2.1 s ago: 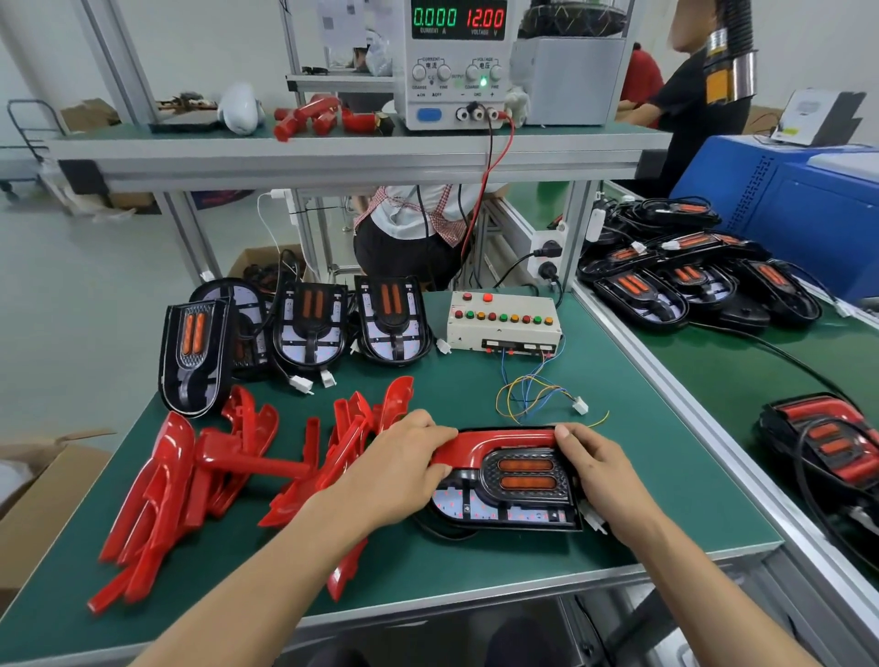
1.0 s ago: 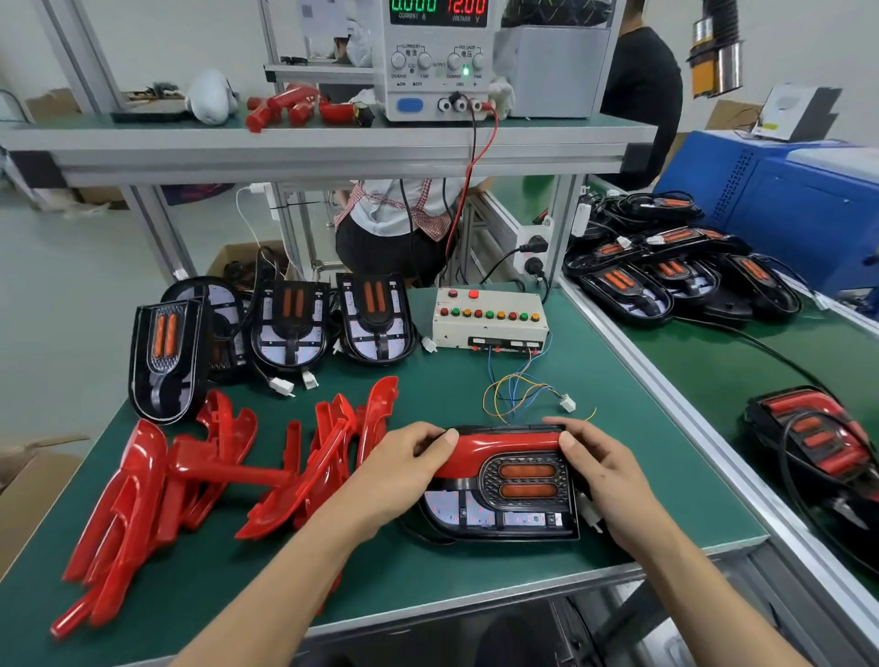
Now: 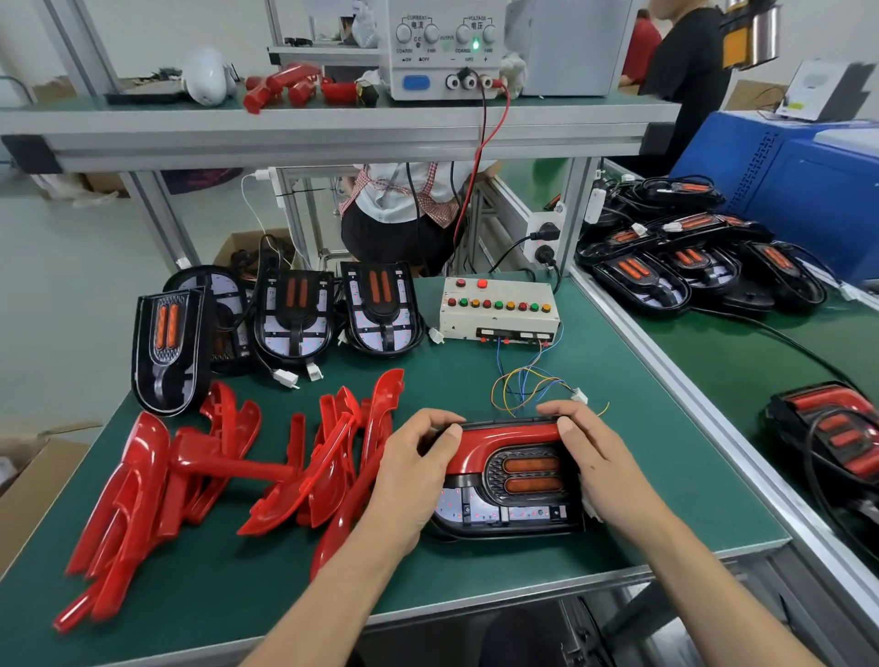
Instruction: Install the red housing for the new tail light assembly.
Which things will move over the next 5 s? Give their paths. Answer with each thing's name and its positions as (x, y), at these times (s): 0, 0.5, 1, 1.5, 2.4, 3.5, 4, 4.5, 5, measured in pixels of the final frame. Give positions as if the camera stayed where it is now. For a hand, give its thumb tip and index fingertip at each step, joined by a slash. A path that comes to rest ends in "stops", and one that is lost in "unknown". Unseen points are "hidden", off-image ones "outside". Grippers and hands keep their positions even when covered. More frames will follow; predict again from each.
black tail light assembly with cable: (505, 480) (505, 479) (505, 468) (493, 456) (495, 458) (495, 459) (488, 453) (493, 444) (498, 442)
red curved housing piece: (497, 437) (495, 436) (499, 426) (495, 409) (480, 400) (477, 406) (493, 408) (494, 400) (494, 396)
red curved housing piece: (225, 462) (225, 462) (225, 462) (225, 462) (225, 462) (225, 462) (225, 462) (225, 462) (242, 468)
left hand: (456, 430)/(467, 426) (456, 424)/(469, 419) (440, 422)/(464, 437) (444, 397)/(458, 413) (440, 390)/(469, 405) (445, 395)/(465, 404) (430, 397)/(448, 403) (423, 377)/(428, 377) (192, 464)/(215, 441)
right hand: (560, 417)/(536, 414) (559, 418)/(537, 412) (561, 419)/(538, 416) (507, 407)/(528, 434) (456, 404)/(477, 413) (479, 406)/(479, 418) (533, 428)/(507, 424) (529, 418)/(512, 411) (537, 422)/(522, 420)

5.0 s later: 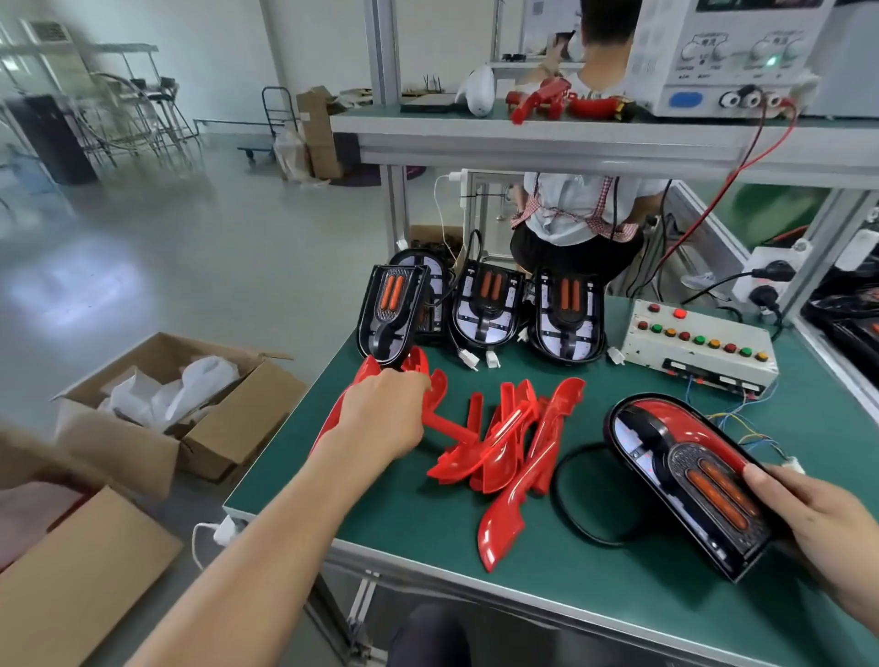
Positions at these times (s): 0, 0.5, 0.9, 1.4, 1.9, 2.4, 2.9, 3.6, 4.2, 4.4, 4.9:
black tail light assembly with cable: (695, 481) (696, 483) (688, 474) (688, 478) (685, 485) (690, 479) (683, 476) (679, 468) (676, 469) (675, 468) (676, 453)
red curved housing piece: (700, 433) (703, 434) (701, 430) (710, 440) (710, 448) (715, 442) (706, 440) (705, 445) (703, 448) (703, 447) (702, 420)
red curved housing piece: (439, 424) (445, 414) (574, 407) (651, 461) (654, 457) (660, 484) (663, 485) (657, 465) (646, 467) (645, 468) (651, 461)
left hand: (407, 407)/(422, 394) (414, 406)/(430, 395) (553, 428)/(584, 381) (639, 493)/(658, 430) (667, 504)/(684, 439) (658, 424)/(627, 420) (665, 439)/(641, 434) (653, 442)/(640, 441) (663, 460)/(634, 442) (662, 463)/(633, 442) (643, 432)/(625, 421)
right hand: (757, 476)/(729, 468) (758, 480)/(729, 475) (738, 468)/(716, 474) (742, 472)/(720, 488) (740, 479)/(717, 489) (746, 476)/(717, 478) (744, 475)/(748, 454) (673, 507)/(691, 525) (660, 514)/(675, 526) (656, 514)/(673, 523) (754, 513)/(714, 527)

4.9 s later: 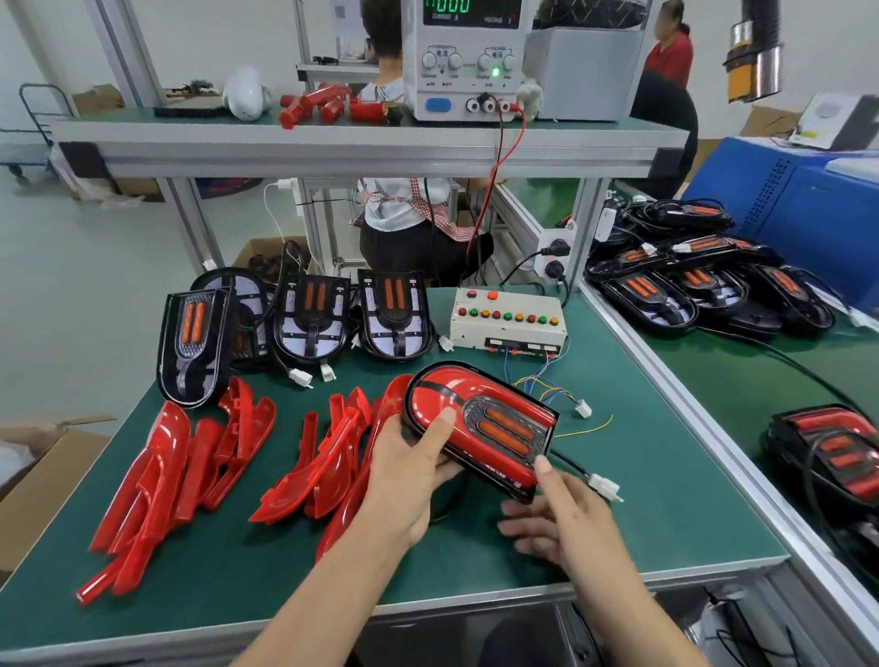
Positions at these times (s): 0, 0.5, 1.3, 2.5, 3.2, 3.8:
left hand: (453, 414)/(442, 407) (450, 412)/(439, 404) (464, 425)/(443, 404) (439, 407)/(445, 398) (418, 391)/(438, 390) (414, 387)/(445, 388)
right hand: (538, 462)/(522, 481) (510, 456)/(488, 469) (507, 468)/(488, 475) (506, 471)/(488, 472) (502, 475)/(486, 473) (508, 468)/(488, 467)

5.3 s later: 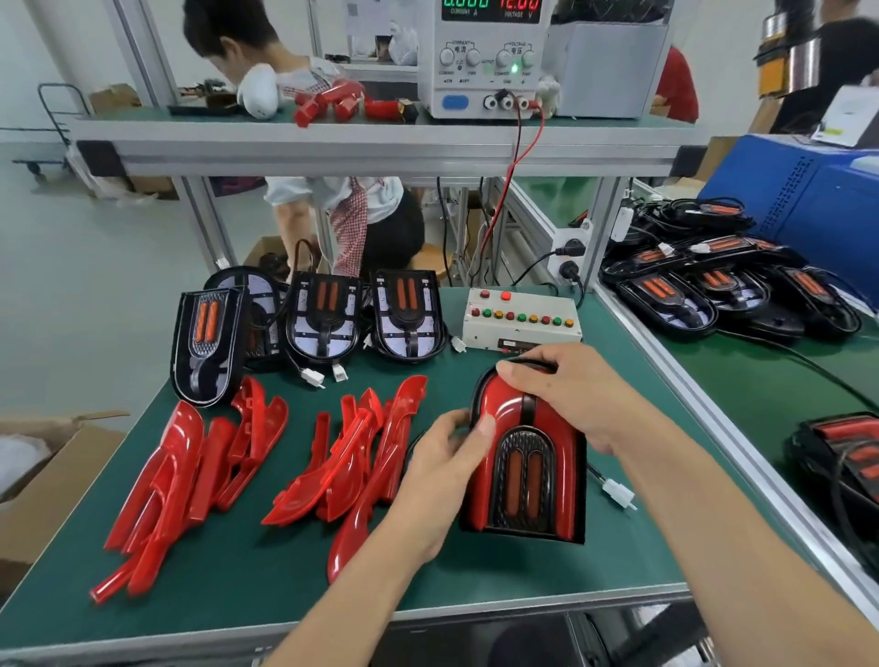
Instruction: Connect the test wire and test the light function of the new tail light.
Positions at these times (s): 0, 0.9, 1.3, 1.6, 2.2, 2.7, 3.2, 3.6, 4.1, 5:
black tail light assembly with cable: (526, 457) (530, 463) (540, 500) (549, 487) (561, 472) (545, 482) (532, 490) stops
red curved housing piece: (563, 447) (567, 451) (575, 489) (584, 481) (582, 466) (567, 477) (555, 486) stops
red curved housing piece: (488, 451) (492, 448) (500, 485) (509, 473) (539, 464) (508, 476) (484, 485) stops
multicolored test wires with white connector: (564, 394) (564, 394) (564, 394) (564, 394) (564, 394) (564, 394) (564, 394) (589, 412) (597, 382) (608, 375)
left hand: (494, 416)/(494, 413) (497, 470)/(502, 457) (515, 506)/(511, 497) (528, 487)/(523, 489) (600, 521)/(543, 498) unknown
right hand: (491, 365)/(500, 368) (575, 374)/(563, 390) (619, 460)/(630, 470) (621, 377)/(614, 377) (657, 409)/(627, 403) unknown

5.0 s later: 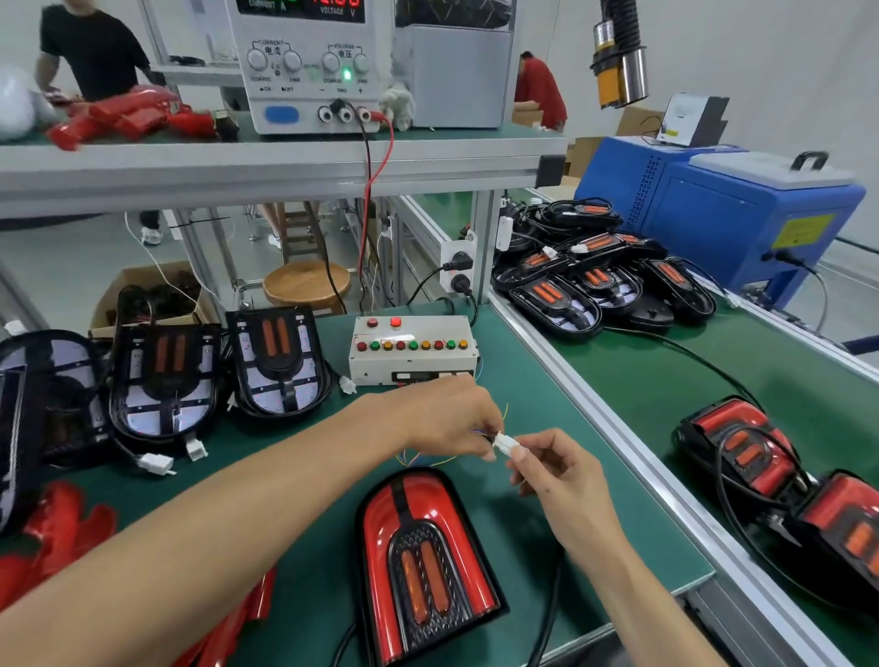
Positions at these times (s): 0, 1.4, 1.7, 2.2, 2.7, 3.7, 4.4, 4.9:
black tail light assembly with cable: (424, 564) (424, 564) (423, 563) (430, 561) (439, 546) (450, 518) (453, 514) (458, 508)
red curved housing piece: (460, 540) (460, 540) (461, 540) (467, 539) (477, 526) (490, 501) (493, 498) (498, 494)
red curved housing piece: (379, 561) (379, 561) (382, 564) (387, 560) (396, 542) (410, 508) (413, 505) (417, 497)
multicolored test wires with white connector: (483, 437) (414, 422) stops
left hand: (494, 448)/(494, 441) (481, 417)/(469, 418) (377, 363)/(384, 369) (365, 382)/(373, 340) (361, 384)/(374, 341) (363, 382)/(386, 337) (362, 373)/(388, 340) (359, 375)/(387, 338)
right hand: (512, 450)/(512, 451) (482, 510)/(503, 559) (472, 534)/(459, 544) (480, 538)/(463, 527) (491, 540)/(477, 519) (505, 534)/(494, 502) (507, 536)/(494, 500) (516, 530)/(499, 498)

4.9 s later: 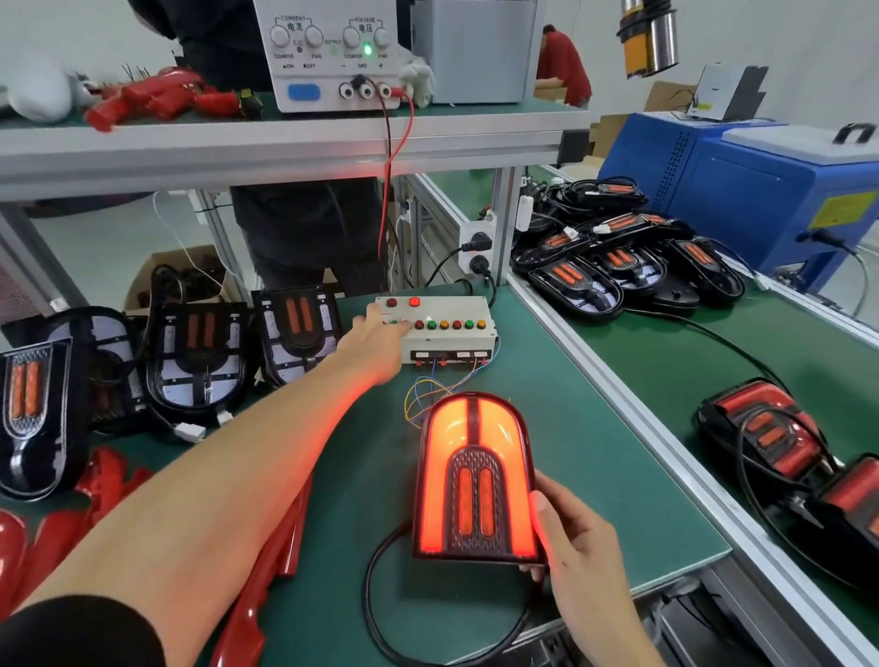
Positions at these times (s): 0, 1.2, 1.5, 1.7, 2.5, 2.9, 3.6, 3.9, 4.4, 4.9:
black tail light assembly with cable: (475, 480) (479, 481) (478, 482) (481, 478) (461, 513) (449, 526) stops
red curved housing piece: (514, 468) (518, 465) (517, 466) (520, 462) (496, 495) (482, 503) stops
red curved housing piece: (435, 469) (441, 469) (439, 470) (443, 466) (418, 510) (408, 528) stops
multicolored test wires with white connector: (431, 393) (431, 393) (431, 393) (431, 393) (431, 393) (487, 429) (499, 422) (500, 427) (501, 433) (483, 423)
right hand: (531, 500)/(515, 471) (534, 503)/(520, 473) (533, 504)/(518, 473) (535, 499)/(523, 471) (512, 519)/(498, 491) (498, 495)/(481, 504) (502, 436)/(517, 450) (502, 441)/(522, 460) (504, 443)/(529, 465) (496, 438)/(512, 456)

